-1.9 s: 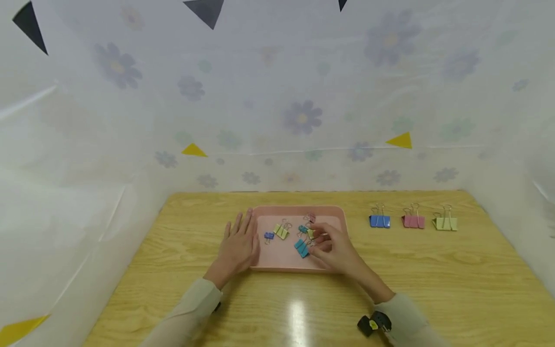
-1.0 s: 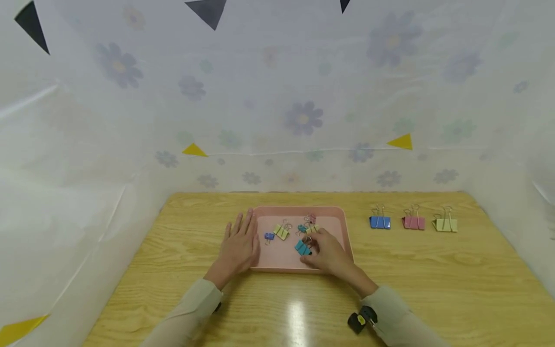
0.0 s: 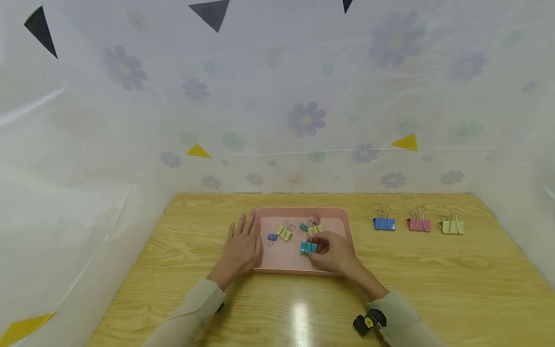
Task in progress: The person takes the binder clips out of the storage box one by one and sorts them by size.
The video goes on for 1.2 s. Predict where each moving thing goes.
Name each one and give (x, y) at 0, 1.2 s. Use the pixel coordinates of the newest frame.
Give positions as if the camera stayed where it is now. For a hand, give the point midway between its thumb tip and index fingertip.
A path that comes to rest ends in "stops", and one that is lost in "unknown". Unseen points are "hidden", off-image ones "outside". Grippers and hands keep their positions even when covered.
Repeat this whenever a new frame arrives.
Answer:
right hand: (311, 250) (323, 248)

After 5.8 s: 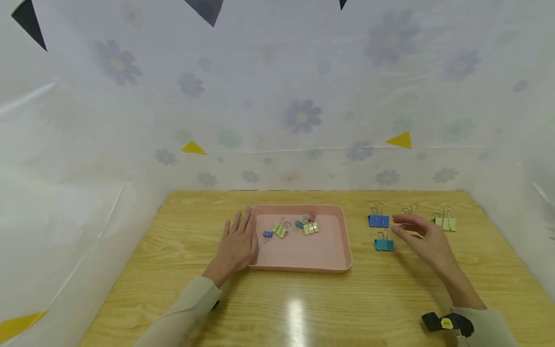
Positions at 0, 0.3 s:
right hand: (396, 224) (380, 226)

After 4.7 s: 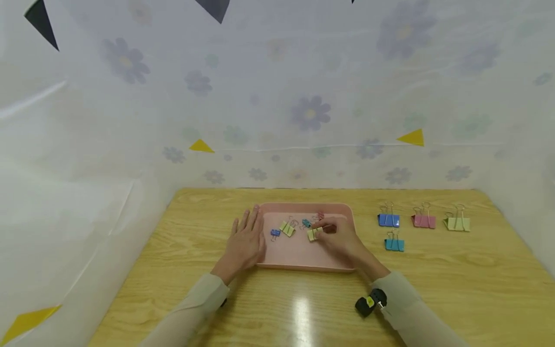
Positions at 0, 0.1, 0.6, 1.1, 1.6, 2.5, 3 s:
medium yellow binder clip: (314, 234) (313, 234) (313, 231) (320, 235) (332, 239) (365, 239) (385, 241)
right hand: (316, 232) (316, 231) (316, 229) (323, 233) (337, 236) (370, 236) (390, 239)

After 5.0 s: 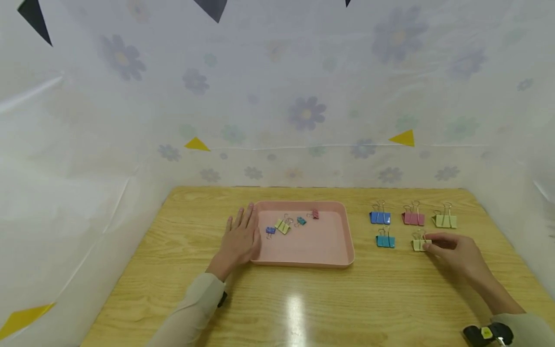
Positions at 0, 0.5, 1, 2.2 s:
right hand: (426, 242) (426, 243) (427, 241) (417, 226)

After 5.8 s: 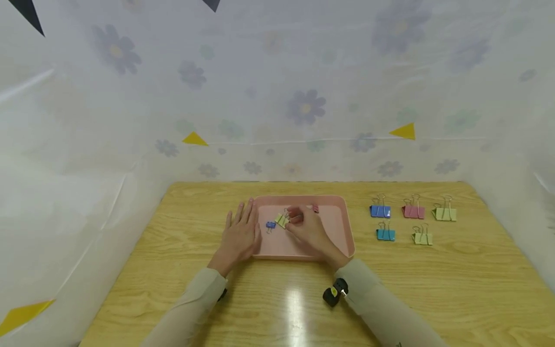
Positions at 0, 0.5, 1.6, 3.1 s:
right hand: (289, 218) (289, 216) (282, 227) (296, 220)

